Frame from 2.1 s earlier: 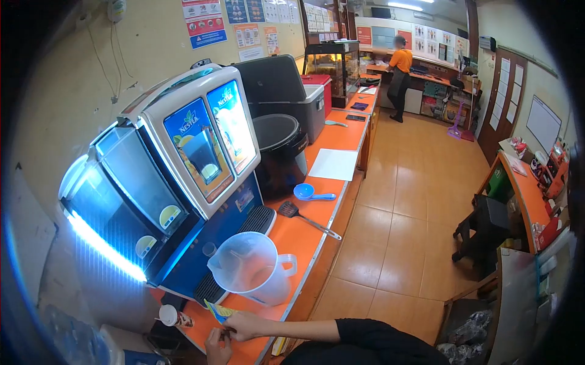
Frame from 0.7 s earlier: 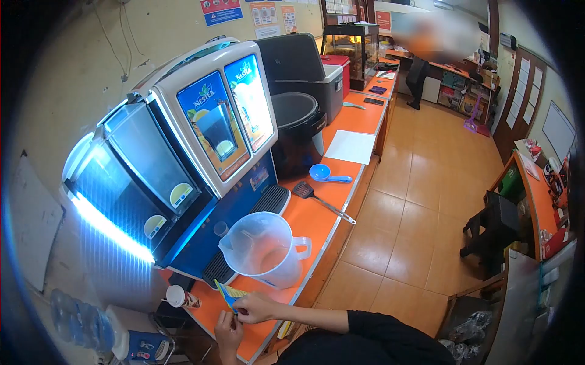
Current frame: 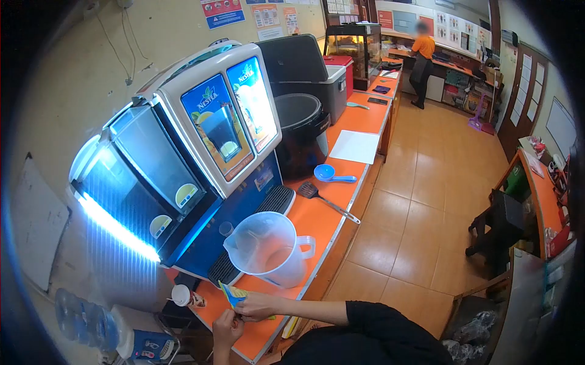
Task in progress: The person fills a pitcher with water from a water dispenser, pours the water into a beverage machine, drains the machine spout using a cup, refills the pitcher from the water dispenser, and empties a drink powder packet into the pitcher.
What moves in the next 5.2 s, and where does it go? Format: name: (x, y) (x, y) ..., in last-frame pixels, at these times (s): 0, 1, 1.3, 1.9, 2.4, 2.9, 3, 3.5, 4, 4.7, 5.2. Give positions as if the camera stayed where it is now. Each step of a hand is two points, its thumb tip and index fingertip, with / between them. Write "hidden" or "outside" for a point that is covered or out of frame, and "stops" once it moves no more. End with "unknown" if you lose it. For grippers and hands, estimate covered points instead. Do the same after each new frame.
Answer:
green and blue drink powder packet: (235, 296) (232, 298) (234, 297) (234, 294) (231, 295) (230, 297) (230, 296) (228, 297) (229, 303) stops
right hand: (243, 316)/(243, 309) (240, 316)/(238, 308) (243, 313)/(241, 306) (243, 306)/(239, 297) (243, 307)/(239, 301) (241, 307)/(245, 300) (242, 306)/(244, 298) (242, 308)/(231, 294) (243, 310)/(243, 303) (240, 313)/(235, 306) (242, 312)/(239, 305)

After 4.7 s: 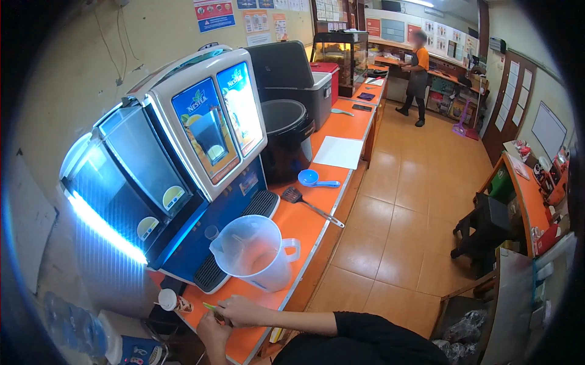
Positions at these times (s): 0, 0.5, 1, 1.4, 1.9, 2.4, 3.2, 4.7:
green and blue drink powder packet: (214, 310) (214, 310) (216, 310) (214, 312) (219, 321) (217, 318) (221, 316) (218, 319)
left hand: (224, 315)/(220, 317) (227, 312)/(222, 314) (226, 311)/(224, 316) (223, 317)/(220, 317) (219, 318)/(214, 320) (218, 315)/(216, 316) (208, 317)/(207, 322) (211, 310)/(209, 312)

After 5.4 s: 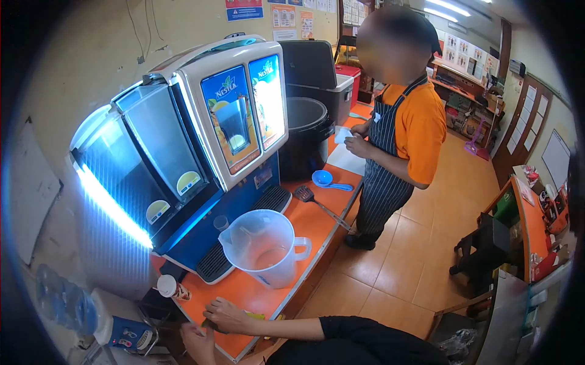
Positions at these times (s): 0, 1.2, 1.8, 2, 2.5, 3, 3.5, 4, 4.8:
green and blue drink powder packet: (219, 320) (226, 313) (226, 309) (228, 309) (218, 308) (220, 310) (222, 311) (215, 316) (223, 315)
left hand: (203, 321)/(200, 327) (206, 318)/(208, 326) (206, 311)/(211, 320) (205, 311)/(209, 319) (208, 312)/(210, 314) (207, 312)/(212, 319) (205, 310)/(211, 318) (199, 315)/(199, 318) (207, 309)/(208, 317)
right hand: (213, 322)/(210, 314) (218, 327)/(213, 319) (217, 320)/(213, 315) (217, 319)/(210, 312) (219, 321)/(213, 315) (219, 322)/(216, 321) (221, 322)/(220, 322) (227, 329)/(221, 327) (250, 314)/(246, 315)

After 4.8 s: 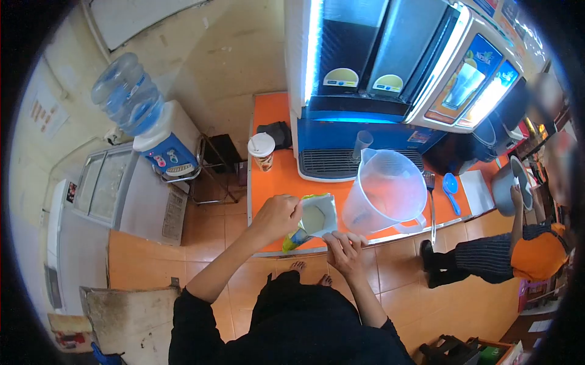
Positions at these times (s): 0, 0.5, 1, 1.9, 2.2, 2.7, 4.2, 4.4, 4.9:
green and blue drink powder packet: (311, 220) (343, 213) (369, 197) (376, 187) (382, 182) (390, 183) (404, 185) (404, 185) (410, 183)
left hand: (302, 203)/(293, 209) (326, 182)/(315, 199) (407, 154)/(391, 173) (336, 210)/(331, 173) (347, 219)/(340, 162) (370, 199)/(366, 157) (410, 185)/(409, 153) (413, 185)/(412, 154) (428, 184)/(420, 146)
right hand: (330, 238)/(327, 237) (306, 255)/(333, 217) (335, 230)/(311, 202) (370, 210)/(335, 177) (374, 199)/(339, 167) (386, 191)/(348, 160) (410, 233)/(401, 221) (423, 212)/(423, 201) (421, 184)/(434, 167)

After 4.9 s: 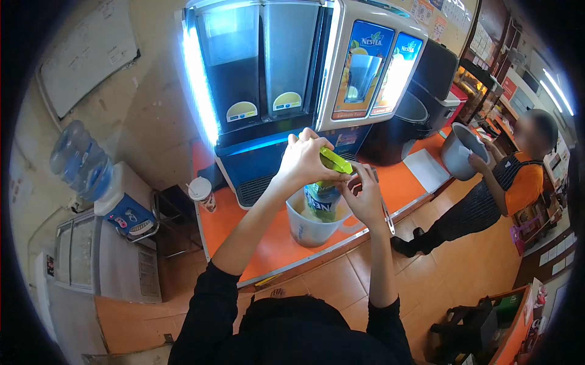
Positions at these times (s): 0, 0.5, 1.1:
green and blue drink powder packet: (326, 185) (324, 183) (307, 179)
left hand: (344, 180)/(328, 148) (343, 178)/(326, 149) (317, 163)/(312, 144)
right hand: (337, 182)/(346, 162) (338, 182)/(345, 163) (341, 197)/(342, 179)

